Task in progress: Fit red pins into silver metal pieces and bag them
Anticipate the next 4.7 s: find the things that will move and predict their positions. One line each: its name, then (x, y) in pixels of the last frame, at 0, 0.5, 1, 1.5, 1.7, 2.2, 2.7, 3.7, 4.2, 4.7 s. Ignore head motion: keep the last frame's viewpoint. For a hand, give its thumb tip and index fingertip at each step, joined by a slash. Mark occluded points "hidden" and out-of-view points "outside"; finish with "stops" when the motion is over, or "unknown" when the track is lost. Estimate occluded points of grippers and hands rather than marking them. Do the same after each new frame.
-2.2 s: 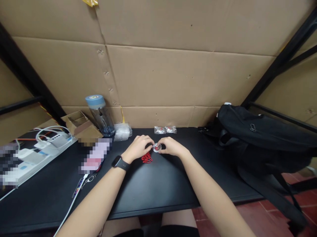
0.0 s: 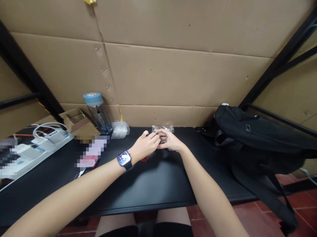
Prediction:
silver metal disc: (161, 139) (158, 139) (169, 145) stops
clear plastic bag: (157, 128) (157, 128) (157, 128) (157, 128) (155, 129) (154, 136) (152, 138) (145, 136) (149, 132) (126, 121)
left hand: (157, 142)/(158, 143) (155, 142)/(155, 142) (146, 151)/(145, 152) (146, 148)/(144, 149) (145, 145)/(146, 146) (145, 144)/(148, 143) (143, 146)/(144, 148) (141, 133)/(138, 134) (150, 144)/(151, 136) (128, 129)/(133, 127)
right hand: (158, 149)/(156, 135) (159, 147)/(158, 138) (171, 151)/(170, 139) (162, 139)/(162, 133) (159, 136)/(155, 129) (155, 134)/(154, 134) (154, 131)/(155, 131) (149, 135)/(151, 126) (152, 135)/(155, 126) (151, 139)/(149, 133)

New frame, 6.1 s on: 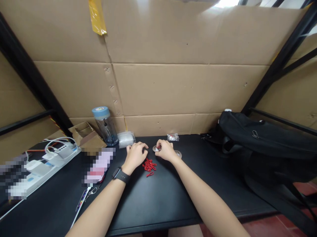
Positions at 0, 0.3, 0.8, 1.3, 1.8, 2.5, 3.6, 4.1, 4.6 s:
silver metal disc: (157, 149) (154, 144) (154, 146) (176, 155) (177, 155) hidden hidden hidden hidden
silver metal disc: hidden hidden hidden (159, 151) (161, 151) (156, 150) (174, 156) (164, 162) (164, 162)
left hand: (145, 150)/(148, 149) (153, 147)/(153, 144) (151, 146)/(152, 146) (150, 161)/(148, 161) (151, 155)/(161, 152) (155, 151)/(156, 152) (150, 158)/(150, 160) stops
right hand: (157, 152)/(157, 148) (155, 149)/(155, 138) (154, 152)/(152, 142) (180, 158)/(175, 151) (178, 160)/(175, 153) (158, 159)/(156, 144) (177, 161)/(174, 153) (177, 142)/(173, 136) (173, 143)/(172, 138)

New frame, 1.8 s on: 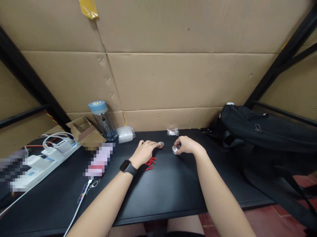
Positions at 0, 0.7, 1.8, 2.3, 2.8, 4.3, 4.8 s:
clear plastic bag: (173, 132) (173, 132) (173, 132) (172, 132) (170, 133) (152, 141) (154, 141)
silver metal disc: (160, 145) (156, 145) (173, 150) (163, 156) stops
left hand: (150, 149)/(161, 146) (154, 146)/(156, 146) (150, 152)/(149, 154) (148, 149)/(148, 151) (150, 151)/(150, 153) (154, 142)/(149, 130) (152, 141)/(148, 133)
right hand: (178, 154)/(175, 147) (158, 153)/(156, 138) (177, 155)/(174, 147) (177, 137)/(173, 130) (173, 137)/(172, 133) (163, 133)/(160, 133) (158, 141)/(161, 130)

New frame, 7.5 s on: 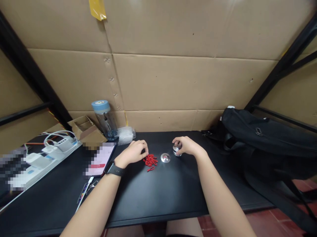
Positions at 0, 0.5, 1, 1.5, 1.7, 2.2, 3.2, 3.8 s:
silver metal disc: (165, 158) (165, 157) (157, 145) (155, 146) (164, 148) (178, 151) stops
red pin: (166, 157) (162, 154) (159, 150) (154, 147) (153, 148) hidden hidden hidden
left hand: (148, 152)/(147, 154) (148, 150)/(149, 152) (157, 147)/(156, 149) (155, 149)/(155, 149) (152, 151)/(151, 152) (149, 146)/(150, 145) unknown
right hand: (178, 156)/(173, 145) (167, 160)/(163, 158) (157, 147)/(157, 144) (157, 156)/(155, 143) (168, 154)/(162, 146) (176, 147)/(173, 142) (178, 140)/(175, 136) (178, 155)/(174, 143)

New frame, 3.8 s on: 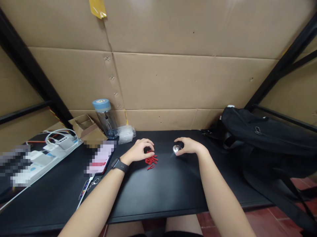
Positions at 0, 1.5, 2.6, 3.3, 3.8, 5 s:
silver metal disc: (177, 149) (157, 141) (157, 143) (161, 147) (163, 148) (165, 147)
red pin: hidden (154, 140) (157, 143) (162, 146) (165, 145) (165, 146)
left hand: (154, 154)/(154, 152) (155, 141)/(155, 141) (156, 143)/(156, 142) (161, 152)/(161, 143) (155, 145)/(157, 143) (156, 144)/(156, 142)
right hand: (178, 154)/(174, 142) (157, 150)/(156, 137) (159, 142)/(158, 143) (164, 145)/(164, 147) (165, 144)/(165, 145) (180, 155)/(177, 147)

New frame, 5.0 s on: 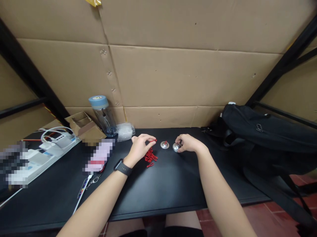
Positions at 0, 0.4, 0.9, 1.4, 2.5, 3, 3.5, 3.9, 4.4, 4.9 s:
clear plastic bag: (125, 130) (125, 130) (125, 130) (125, 130) (125, 130) (125, 130) (125, 130) (126, 132) (137, 142) (151, 134)
silver metal disc: (177, 147) (165, 140) (155, 138) (155, 139) (156, 147) (164, 154) stops
red pin: (155, 140) (155, 139) (152, 138) hidden (159, 145) (166, 151) stops
left hand: (155, 142)/(156, 140) (155, 139)/(156, 140) (152, 138)/(153, 138) (152, 138)/(153, 139) (159, 152)/(159, 145) (146, 143)/(149, 143) (145, 143)/(148, 144) (129, 143)/(130, 143) (141, 152)/(144, 151) (153, 143)/(159, 139)
right hand: (179, 152)/(176, 145) (167, 146)/(164, 137) (155, 144)/(156, 134) (154, 145)/(157, 138) (162, 144)/(162, 146) (168, 151)/(170, 153) (168, 145)/(163, 142) stops

